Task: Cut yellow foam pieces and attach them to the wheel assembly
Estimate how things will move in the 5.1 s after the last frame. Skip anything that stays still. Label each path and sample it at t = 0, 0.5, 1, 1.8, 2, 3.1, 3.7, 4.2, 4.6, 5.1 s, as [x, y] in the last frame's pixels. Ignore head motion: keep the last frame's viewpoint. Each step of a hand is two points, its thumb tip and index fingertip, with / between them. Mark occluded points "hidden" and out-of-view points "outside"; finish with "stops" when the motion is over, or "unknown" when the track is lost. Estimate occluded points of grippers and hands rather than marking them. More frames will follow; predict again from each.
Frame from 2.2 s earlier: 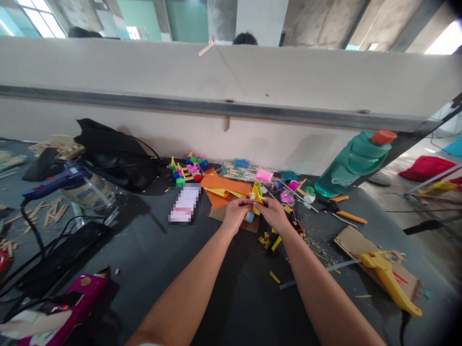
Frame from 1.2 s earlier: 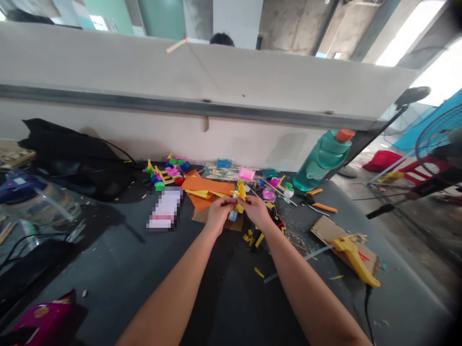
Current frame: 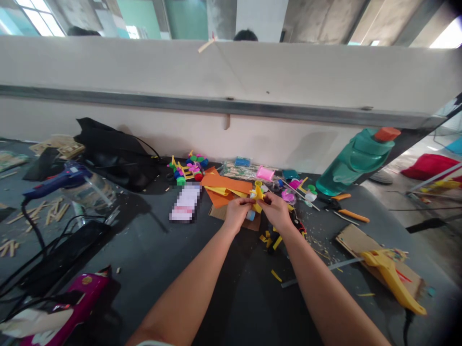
long yellow foam strip: [258, 196] [260, 195] [264, 197] [256, 189] [260, 189] [268, 190] [256, 195] [260, 193] [259, 192] [265, 193]
left hand: [252, 206]/[255, 201] [253, 206]/[256, 203] [253, 206]/[251, 196] [256, 205]/[256, 194] [256, 203]/[254, 192] stops

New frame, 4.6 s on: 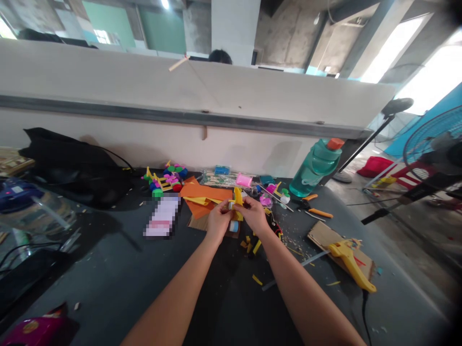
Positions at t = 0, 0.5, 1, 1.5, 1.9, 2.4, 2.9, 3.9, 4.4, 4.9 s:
long yellow foam strip: [238, 200] [243, 200] [261, 184] [271, 205] [312, 247] [300, 267] [298, 268] [303, 279] [303, 277] [241, 234]
bottle cap wheel assembly: [231, 204] [231, 202] [221, 195] [234, 198] stops
left hand: [235, 211]/[233, 200] [233, 209]/[231, 198] [225, 206]/[222, 201] [230, 205]/[232, 203] [289, 264]/[293, 285] [275, 280]/[286, 298] [278, 288]/[290, 309] [287, 307]/[286, 323] [268, 287]/[270, 294] [234, 254]/[232, 248]
right hand: [236, 205]/[235, 205] [238, 204]/[238, 202] [252, 191]/[252, 188] [261, 213]/[260, 212] [304, 260]/[304, 254] [293, 279]/[289, 268] [289, 278]/[287, 270] [304, 257]/[300, 261] [310, 256]/[296, 254] [252, 249]/[278, 227]

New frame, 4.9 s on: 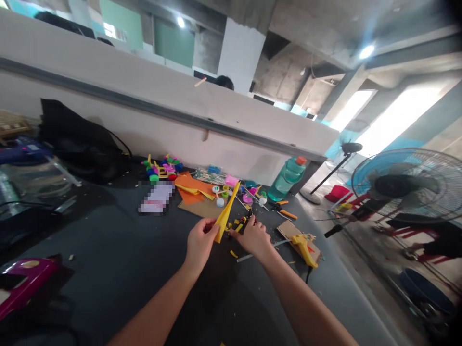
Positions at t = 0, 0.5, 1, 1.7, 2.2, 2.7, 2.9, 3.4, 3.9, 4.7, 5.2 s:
long yellow foam strip: [227, 211] [224, 205] [218, 208] [234, 228] [218, 204] [216, 201] [213, 203] [214, 207] [215, 206] [218, 204] [219, 205]
black and yellow cutters: [245, 221] [249, 222] [256, 240] [252, 262] [247, 266] [233, 282] [234, 281] [235, 279] stops
left hand: [220, 224]/[218, 222] [211, 220]/[210, 222] [219, 225]/[216, 232] [236, 238]/[231, 246] [219, 221]/[217, 226] [216, 220]/[213, 218] [218, 222]/[215, 220] [220, 223]/[215, 231] stops
right hand: [233, 230]/[255, 217] [236, 236]/[254, 223] [255, 249]/[246, 236] [252, 268]/[245, 236] [248, 270]/[237, 249] [234, 292]/[225, 274] [233, 290]/[226, 273] [233, 285]/[227, 272] [233, 283]/[227, 271] [237, 284]/[227, 272] [238, 283]/[228, 273]

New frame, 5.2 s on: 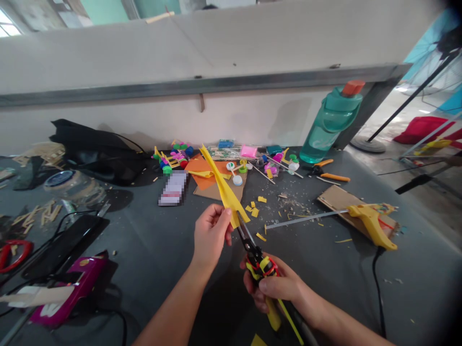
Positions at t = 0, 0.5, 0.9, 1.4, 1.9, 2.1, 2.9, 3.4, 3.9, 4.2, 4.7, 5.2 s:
long yellow foam strip: [224, 188] [226, 189] [226, 189] [226, 188] [222, 188] [220, 188] [232, 193] [236, 192] [238, 194] [226, 200] [229, 201] [232, 201]
left hand: [231, 210]/[227, 220] [232, 210]/[228, 221] [233, 210]/[229, 220] [232, 210]/[230, 220] [231, 209]/[230, 221] [231, 210]/[229, 222] [236, 214]/[233, 227] [239, 214]/[235, 227] [241, 216]/[237, 230] [228, 209]/[227, 222] [230, 211]/[229, 224] [234, 212]/[232, 225]
right hand: [259, 287]/[248, 269] [256, 289]/[247, 268] [255, 288]/[247, 269] [252, 286]/[247, 269] [250, 284]/[247, 268] [248, 287]/[246, 270] [250, 280]/[245, 268] [250, 278]/[247, 266] [251, 279]/[248, 265] [247, 287]/[244, 271] [246, 285]/[244, 272] [247, 282]/[245, 270]

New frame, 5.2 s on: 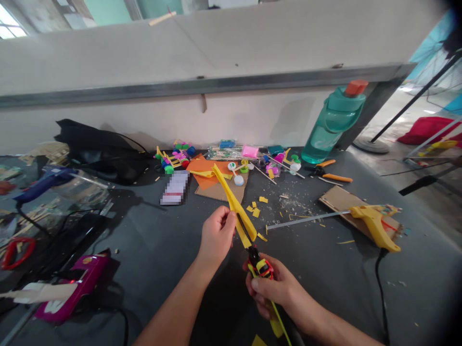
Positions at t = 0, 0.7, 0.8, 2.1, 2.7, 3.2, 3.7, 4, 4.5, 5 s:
long yellow foam strip: [233, 201] [238, 201] [238, 201] [241, 203] [244, 201] [245, 203] [254, 199] [244, 204] [252, 218] [254, 225]
black and yellow cutters: [261, 267] [264, 264] [264, 264] [267, 263] [271, 259] [273, 259] [275, 252] [268, 262] [265, 271] [265, 274]
left hand: [235, 212]/[233, 225] [239, 214]/[235, 228] [239, 214]/[234, 228] [241, 216]/[236, 227] [243, 221]/[239, 233] [244, 222]/[239, 233] [248, 223]/[246, 232] [234, 217]/[231, 224] [235, 221]/[230, 226] [237, 225]/[229, 231]
right hand: [248, 281]/[246, 270] [251, 280]/[248, 266] [251, 280]/[248, 266] [253, 277]/[250, 264] [255, 273]/[254, 263] [256, 275]/[254, 263] [259, 266]/[258, 260] [256, 276]/[250, 264] [254, 288]/[246, 271] [254, 290]/[246, 273]

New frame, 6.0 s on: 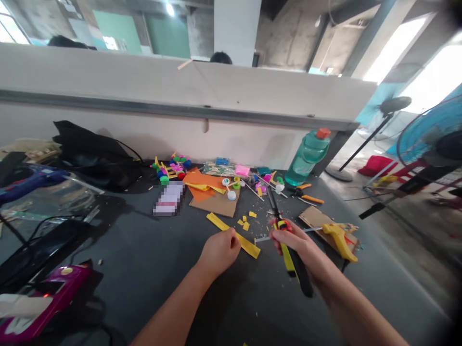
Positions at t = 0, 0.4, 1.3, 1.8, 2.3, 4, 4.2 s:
long yellow foam strip: [238, 237] [238, 237] [269, 197] [272, 197] [273, 196] hidden hidden
small cut yellow foam piece: hidden hidden [226, 218] [238, 227] [243, 226] [229, 221] [234, 226]
black and yellow cutters: [282, 231] [264, 203] [276, 203] [276, 203] [276, 203] [283, 194] [287, 195]
left hand: [234, 240]/[234, 246] [227, 231]/[226, 238] [226, 217]/[225, 225] [234, 219]/[237, 230] [240, 229]/[240, 236] [233, 221]/[232, 226] [240, 227]/[238, 233]
right hand: [270, 228]/[267, 222] [265, 211]/[266, 198] [265, 196]/[270, 190] [246, 216]/[247, 223] [248, 219]/[250, 224] [295, 191]/[283, 203] [297, 204]/[274, 207]

